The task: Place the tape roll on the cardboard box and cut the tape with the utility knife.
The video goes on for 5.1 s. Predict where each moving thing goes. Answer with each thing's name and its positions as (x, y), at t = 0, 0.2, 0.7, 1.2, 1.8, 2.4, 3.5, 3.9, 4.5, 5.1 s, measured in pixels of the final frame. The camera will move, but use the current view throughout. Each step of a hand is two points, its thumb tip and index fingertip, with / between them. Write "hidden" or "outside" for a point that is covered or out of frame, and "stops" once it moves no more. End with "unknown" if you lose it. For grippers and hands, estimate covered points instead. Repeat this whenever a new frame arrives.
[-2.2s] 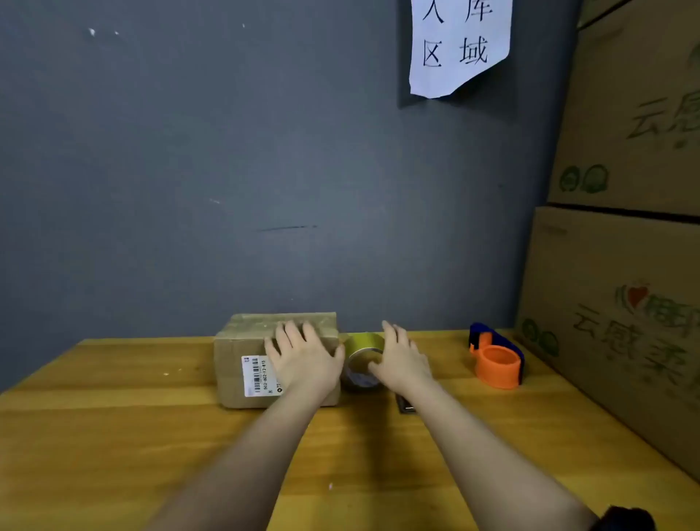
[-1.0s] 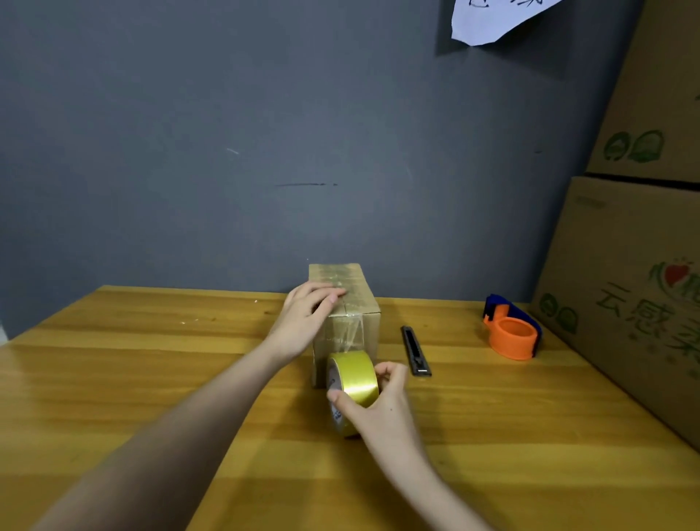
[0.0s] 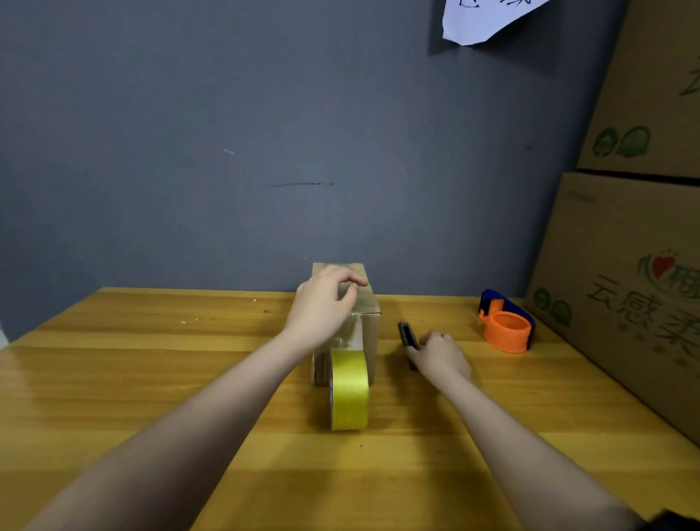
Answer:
black utility knife: (410, 343) (410, 342) (449, 373) (457, 360) (459, 368) (457, 374) (458, 356) (404, 353) (384, 342) (373, 360)
left hand: (354, 281)/(368, 282) (383, 280)/(392, 281) (443, 323)/(453, 311) (435, 349)/(452, 353) (437, 359)/(442, 357) (439, 356)/(447, 354) (437, 358)/(452, 346) (319, 352)/(317, 327) (357, 359)/(334, 297) (358, 362)/(332, 297)
right hand: (409, 343)/(425, 339) (411, 349)/(427, 340) (444, 380)/(458, 380) (455, 374)/(446, 377) (457, 375)/(449, 389) (442, 383)/(433, 383) (456, 346)/(442, 369) (412, 339)/(400, 365) (399, 350)/(399, 349) (402, 360)/(416, 354)

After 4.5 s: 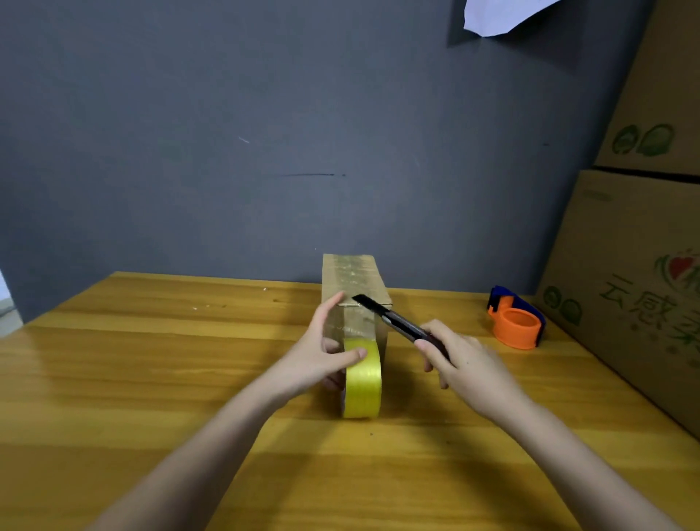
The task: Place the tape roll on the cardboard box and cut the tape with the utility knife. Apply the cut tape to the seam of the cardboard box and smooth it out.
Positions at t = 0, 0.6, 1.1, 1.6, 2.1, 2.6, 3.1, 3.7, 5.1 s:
yellowish clear tape roll: (361, 378) (362, 378) (362, 379) (361, 383) (435, 373) (467, 375) (477, 383) stops
black utility knife: (408, 328) (401, 345) (404, 349) (452, 357) (518, 392) (559, 400) (538, 400) stops
left hand: (371, 348)/(349, 287) (372, 351)/(347, 286) (370, 353)/(347, 289) (371, 364)/(351, 295) (460, 383)/(451, 334) (492, 434)/(505, 393) (486, 411)/(489, 374) (338, 288)/(360, 276) (350, 297)/(361, 289)
right hand: (413, 340)/(413, 340) (417, 351)/(430, 345) (431, 363)/(428, 345) (459, 371)/(474, 365) (491, 395)/(498, 373) (534, 402)/(540, 387) (532, 377)/(538, 364) (364, 325)/(350, 340) (362, 326)/(359, 348)

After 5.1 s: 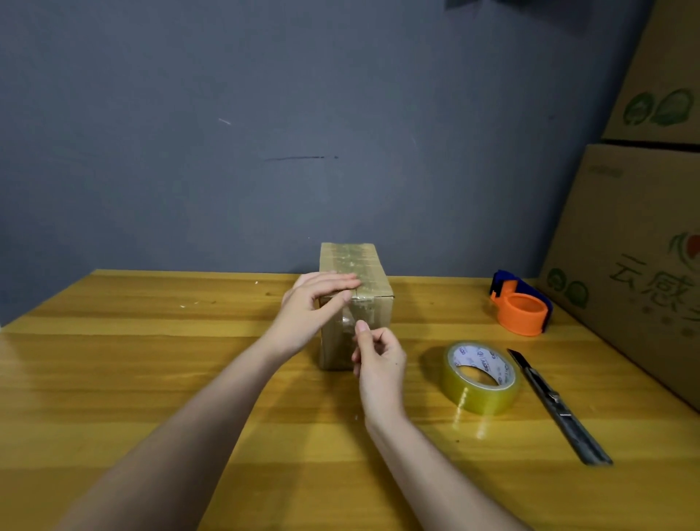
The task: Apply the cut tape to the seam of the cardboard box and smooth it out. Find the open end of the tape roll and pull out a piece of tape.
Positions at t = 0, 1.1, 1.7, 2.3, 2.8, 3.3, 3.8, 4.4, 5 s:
left hand: (348, 291)/(360, 281) (357, 315)/(360, 282) (366, 299)/(361, 284) (362, 324)/(361, 283) (351, 312)/(358, 281) (360, 324)/(360, 281) (367, 313)/(358, 284) (367, 328)/(357, 263) (497, 410)/(488, 385)
right hand: (362, 321)/(360, 346) (383, 306)/(395, 316) (372, 298)/(366, 278) (360, 331)/(366, 280) (355, 306)/(368, 281) (363, 328)/(370, 276) (371, 307)/(372, 278) (376, 335)/(398, 267) (532, 332)/(518, 322)

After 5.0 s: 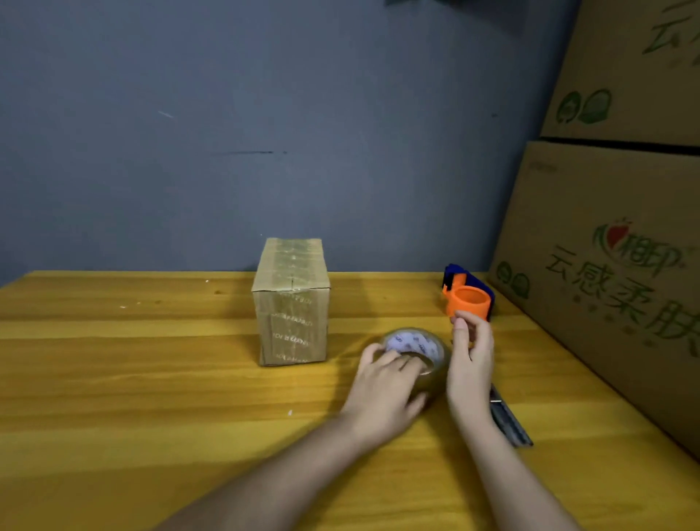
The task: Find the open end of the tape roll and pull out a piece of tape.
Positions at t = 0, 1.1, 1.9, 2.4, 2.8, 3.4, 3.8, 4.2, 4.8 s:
yellowish clear tape roll: (412, 358) (382, 338) (377, 338) (375, 341) (376, 340) (376, 341) (375, 340) (376, 342) (383, 343)
left hand: (428, 399)/(422, 376) (384, 356)/(393, 335) (376, 344)/(387, 331) (374, 345)/(384, 334) (377, 343)/(384, 335) (376, 342)/(385, 334) (372, 337)/(393, 325) (377, 344)/(392, 324) (396, 369)/(407, 333)
right hand: (461, 321)/(451, 312) (394, 336)/(391, 322) (380, 349)/(388, 321) (378, 350)/(387, 331) (377, 353)/(389, 321) (376, 355)/(390, 324) (371, 356)/(368, 325) (370, 353)/(369, 335) (391, 335)/(393, 335)

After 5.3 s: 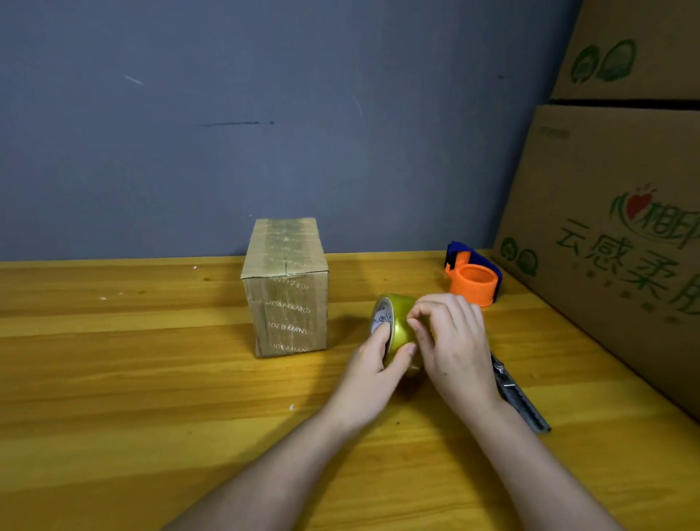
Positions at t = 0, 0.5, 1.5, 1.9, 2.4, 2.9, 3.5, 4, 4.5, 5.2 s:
yellowish clear tape roll: (398, 332) (398, 332) (404, 323) (395, 325) (386, 320) (391, 343) (381, 350) (396, 357) (390, 359) (385, 381)
left hand: (418, 344)/(418, 335) (417, 350)/(423, 334) (408, 320)/(410, 314) (409, 316)/(394, 324) (418, 316)/(399, 325) (406, 327)/(402, 335) (405, 319)/(396, 334) (408, 323)/(410, 335) (408, 327)/(401, 337) (391, 300)/(356, 291)
right hand: (413, 315)/(414, 315) (410, 316)/(410, 313) (409, 321)/(407, 325) (412, 308)/(417, 270) (419, 287)/(428, 257) (411, 290)/(408, 294) (421, 282)/(427, 285) (414, 247)/(420, 252) (414, 253)/(426, 261) (392, 242)/(398, 243)

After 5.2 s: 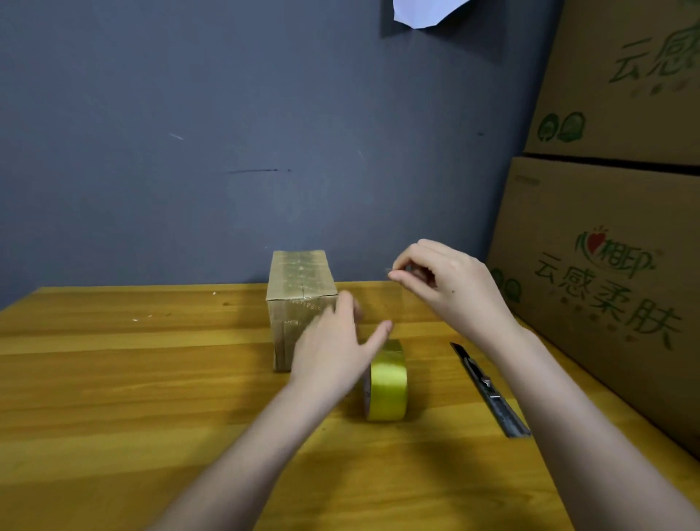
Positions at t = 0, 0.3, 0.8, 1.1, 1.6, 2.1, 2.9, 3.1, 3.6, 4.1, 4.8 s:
left hand: (390, 317)/(362, 310) (388, 282)/(389, 281) (388, 274)/(386, 281) (390, 270)/(387, 282) (387, 271)/(386, 282) (385, 270)/(388, 280) (381, 270)/(385, 283) (379, 271)/(385, 283) (379, 272)/(377, 291) (387, 294)/(394, 273) (376, 277)/(373, 303)
right hand: (391, 271)/(396, 271) (389, 273)/(392, 271) (405, 286)/(406, 281) (409, 284)/(404, 284) (418, 284)/(423, 280) (411, 288)/(403, 275) (401, 292)/(401, 279) (399, 284)/(398, 275) (395, 286)/(393, 282) (399, 287)/(399, 286) (400, 284)/(400, 283)

